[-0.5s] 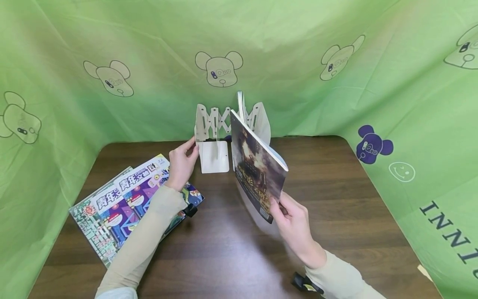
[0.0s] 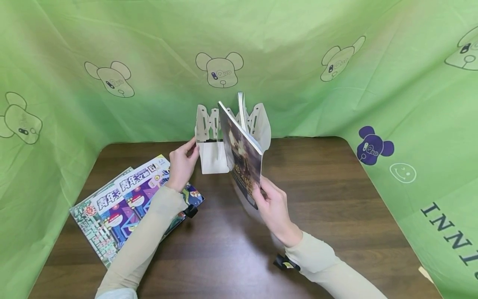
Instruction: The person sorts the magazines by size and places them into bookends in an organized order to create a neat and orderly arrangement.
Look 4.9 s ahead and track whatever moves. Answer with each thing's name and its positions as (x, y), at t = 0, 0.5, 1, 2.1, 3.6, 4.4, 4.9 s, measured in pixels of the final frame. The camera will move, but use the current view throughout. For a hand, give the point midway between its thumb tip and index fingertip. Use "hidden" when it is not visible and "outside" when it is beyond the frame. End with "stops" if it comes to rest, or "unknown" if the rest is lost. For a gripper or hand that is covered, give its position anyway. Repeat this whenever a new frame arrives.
light blue magazine with dark back cover: (240, 155) (234, 139) (228, 128) (219, 128) (219, 130) stops
left hand: (209, 141) (210, 140) (209, 141) (210, 141) (210, 142) (211, 156) (218, 173)
right hand: (265, 181) (254, 164) (245, 151) (235, 150) (234, 155) (258, 169) (283, 155)

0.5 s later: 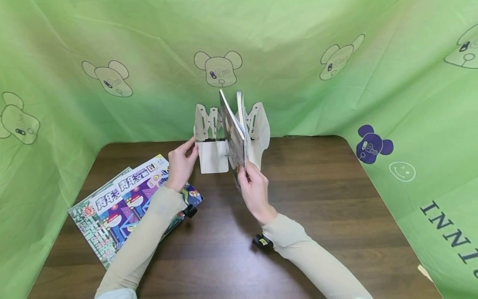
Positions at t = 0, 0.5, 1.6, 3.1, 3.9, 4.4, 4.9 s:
light blue magazine with dark back cover: (233, 139) (226, 127) (218, 127) (217, 130) stops
left hand: (209, 140) (208, 140) (209, 140) (209, 141) (210, 156) (217, 173) (222, 181)
right hand: (253, 163) (244, 150) (234, 150) (233, 155) (257, 168) (282, 154) (284, 133)

